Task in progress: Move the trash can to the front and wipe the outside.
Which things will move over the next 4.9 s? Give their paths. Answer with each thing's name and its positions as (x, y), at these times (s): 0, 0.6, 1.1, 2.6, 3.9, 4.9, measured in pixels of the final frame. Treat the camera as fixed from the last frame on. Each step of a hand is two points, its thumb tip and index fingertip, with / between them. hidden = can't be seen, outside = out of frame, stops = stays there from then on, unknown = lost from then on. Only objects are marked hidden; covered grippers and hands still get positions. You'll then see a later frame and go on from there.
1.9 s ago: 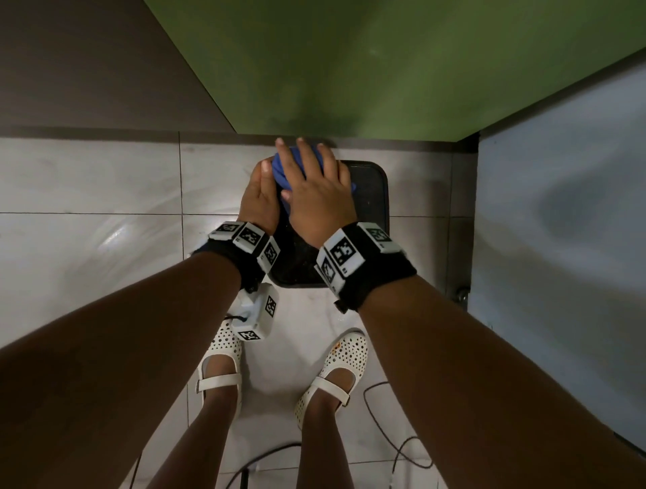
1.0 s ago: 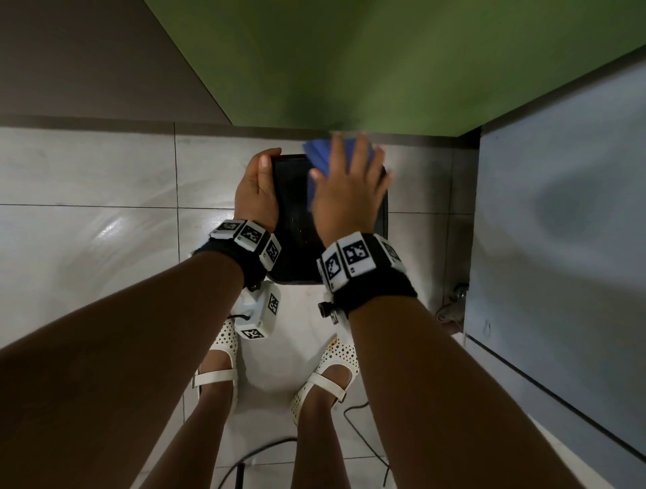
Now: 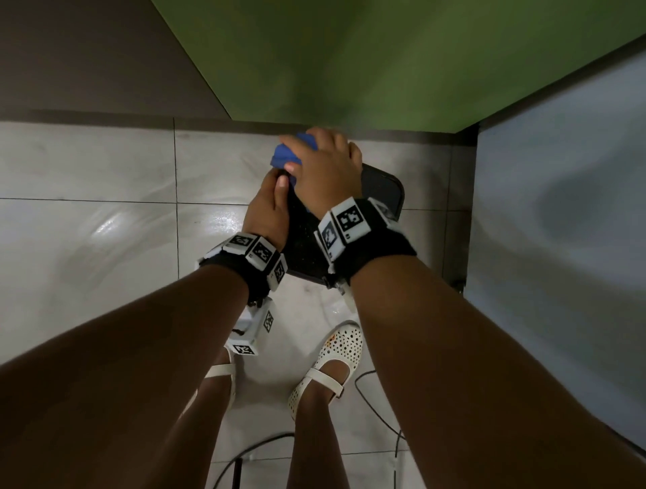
black plastic trash can: (333, 219) (335, 217) (334, 213) (326, 210) (317, 204) (333, 205)
blue cloth: (297, 154) (359, 166) (366, 164) (327, 161) (356, 160) (367, 165)
left hand: (282, 175)/(290, 169) (284, 174)/(281, 153) (279, 173)/(273, 150) (273, 166)/(269, 165) (257, 159)/(251, 135) (284, 160)/(284, 149)
right hand: (290, 158)/(283, 131) (342, 171)/(355, 139) (354, 167)/(378, 138) (317, 142)/(312, 125) (353, 153)/(377, 139) (367, 155)/(384, 139)

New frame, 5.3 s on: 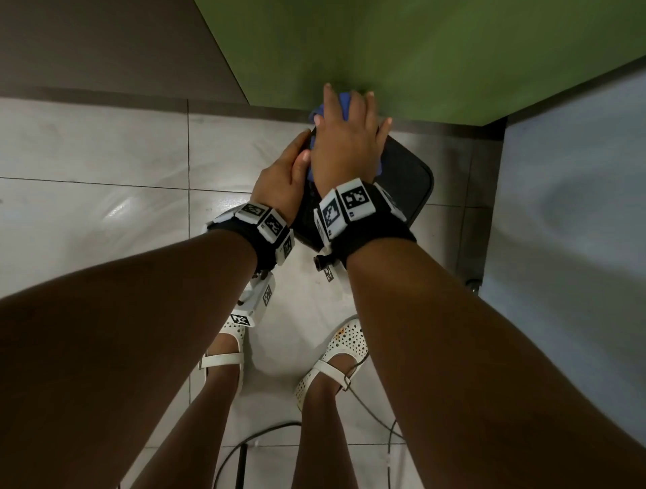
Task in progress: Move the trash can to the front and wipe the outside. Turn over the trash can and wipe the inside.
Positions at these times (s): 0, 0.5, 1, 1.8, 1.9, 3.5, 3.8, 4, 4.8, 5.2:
black plastic trash can: (358, 192) (356, 190) (358, 192) (356, 192) (355, 192) hidden hidden (339, 234) (345, 215) (355, 197)
blue cloth: (341, 119) (388, 141) (341, 136) (389, 140) (419, 158) hidden hidden (411, 236) (417, 264) (388, 300)
left hand: (305, 149)/(306, 129) (301, 164)/(292, 140) (297, 137)/(305, 126) stops
right hand: (318, 114)/(328, 82) (388, 131)/(404, 107) (332, 142)/(336, 106) (383, 140)/(403, 103) (412, 153)/(441, 130) unknown

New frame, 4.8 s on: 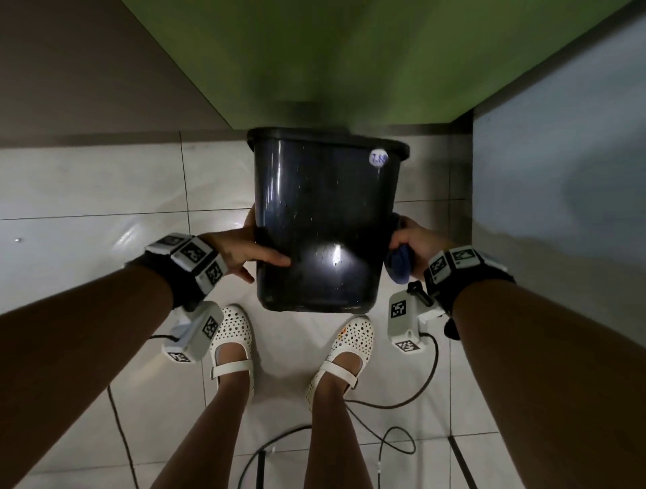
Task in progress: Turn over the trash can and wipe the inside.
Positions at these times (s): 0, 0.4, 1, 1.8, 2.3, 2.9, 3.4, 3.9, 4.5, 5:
black plastic trash can: (324, 218) (336, 201) (320, 217) (320, 218) (321, 219) (322, 217) (326, 219) (332, 222) (315, 237) (322, 234)
blue cloth: (398, 256) (378, 294) (347, 240) (295, 149) (295, 149) (369, 145) (310, 153) (382, 150) (273, 160) (370, 179)
left hand: (294, 270)/(274, 211) (284, 275)/(280, 268) (253, 281)/(257, 265) (256, 153)/(261, 153) (255, 154)/(261, 157) (253, 155)/(258, 158) (261, 155)/(265, 152) (260, 165)/(264, 162) (263, 176)/(259, 167) (267, 178)/(267, 172)
right hand: (388, 247)/(379, 226) (385, 271)/(394, 257) (379, 243)/(377, 251) (291, 164)/(267, 109) (281, 142)/(272, 122) (377, 160)/(388, 131) (297, 141)/(294, 135) (382, 167)/(413, 145) (274, 171)/(271, 184) (381, 188)/(393, 172)

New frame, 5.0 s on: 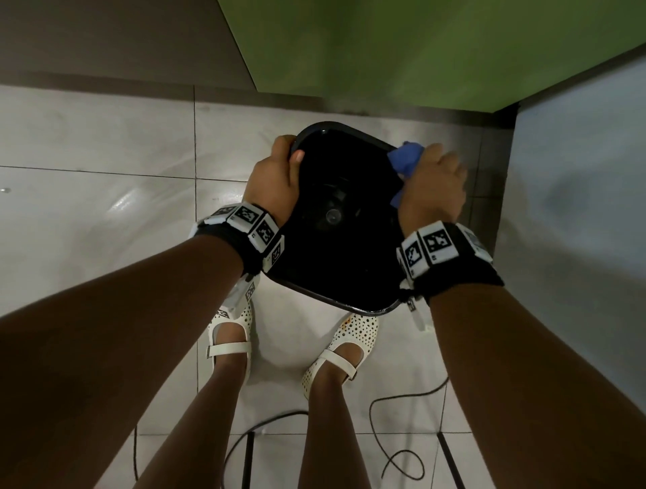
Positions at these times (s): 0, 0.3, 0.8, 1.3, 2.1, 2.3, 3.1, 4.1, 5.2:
black plastic trash can: (348, 218) (351, 215) (352, 215) (350, 217) (347, 209) (348, 210) (347, 205) (352, 207) (351, 210)
blue cloth: (407, 163) (406, 155) (342, 134) (428, 167) (297, 122) (298, 122) (404, 144) (390, 138) (325, 119)
left hand: (299, 148)/(296, 142) (297, 149)/(295, 128) (303, 150)/(300, 131) (301, 149)/(301, 130) (289, 153)/(290, 139) (291, 152)/(287, 142) (292, 137)/(288, 139) (296, 146)/(293, 146) (286, 150)/(281, 148)
right hand: (419, 174)/(433, 158) (414, 158)/(424, 141) (361, 141)/(351, 141) (424, 181)/(452, 171) (306, 107)/(297, 88) (308, 107)/(300, 95) (421, 157)/(438, 129) (384, 140)/(413, 122) (320, 122)/(334, 101)

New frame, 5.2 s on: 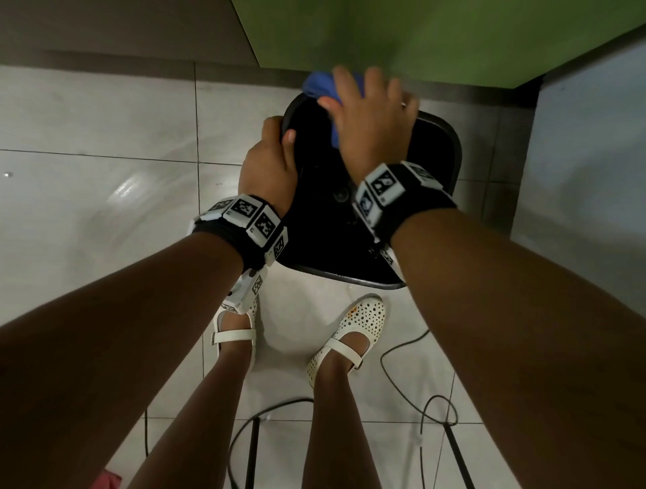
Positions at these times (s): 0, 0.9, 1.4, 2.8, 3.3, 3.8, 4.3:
black plastic trash can: (358, 194) (333, 198) (351, 195) (348, 194) (338, 202) (344, 215) (358, 210)
blue cloth: (331, 95) (343, 92) (393, 111) (370, 118) (359, 109) (344, 114) (370, 128)
left hand: (290, 128)/(284, 127) (315, 98)/(309, 106) (315, 112)/(305, 121) (288, 114)/(280, 101) (304, 114)/(302, 120) (313, 142)/(305, 136) (310, 136)/(306, 138)
right hand: (327, 97)/(341, 76) (356, 108)/(346, 67) (393, 115)/(420, 97) (372, 118)/(377, 92) (359, 118)/(371, 84) (341, 114)/(352, 90) (371, 131)/(389, 114)

